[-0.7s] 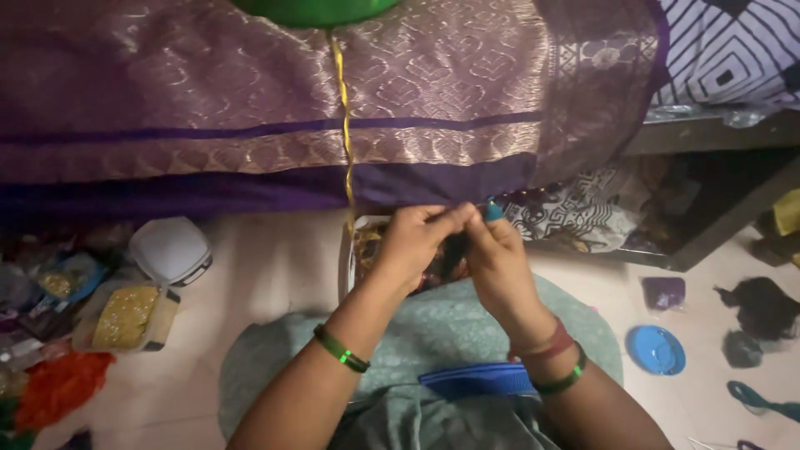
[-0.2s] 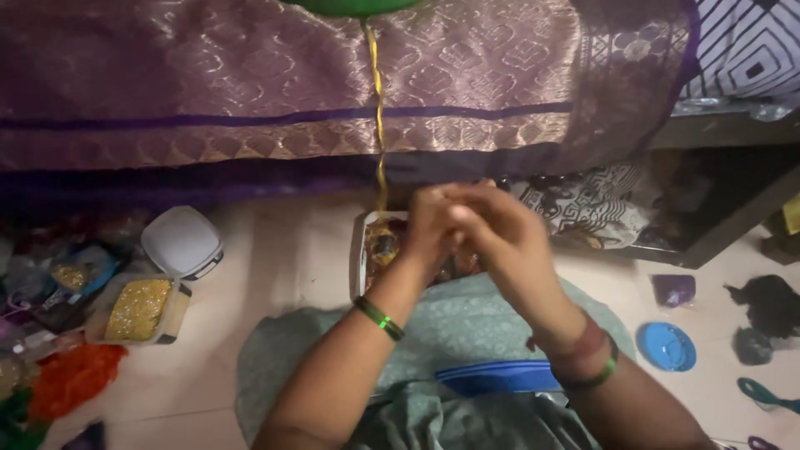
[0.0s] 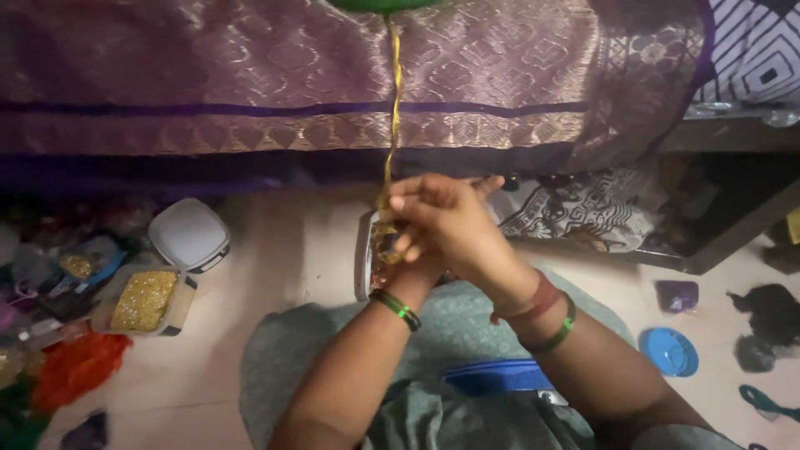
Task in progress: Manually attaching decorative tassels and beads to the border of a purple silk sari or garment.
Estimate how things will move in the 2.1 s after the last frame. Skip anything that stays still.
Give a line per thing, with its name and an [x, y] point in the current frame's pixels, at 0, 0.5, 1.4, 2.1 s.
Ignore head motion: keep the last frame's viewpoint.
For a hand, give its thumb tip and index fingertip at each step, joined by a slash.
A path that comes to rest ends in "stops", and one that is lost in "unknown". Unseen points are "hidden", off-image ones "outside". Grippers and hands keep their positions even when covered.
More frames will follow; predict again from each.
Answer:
left hand: [452, 195]/[479, 176] [492, 209]/[502, 172] [494, 183]/[494, 184] [498, 175]/[492, 164]
right hand: [404, 204]/[393, 196] [401, 211]/[390, 205] [476, 235]/[466, 211] [426, 228]/[406, 223]

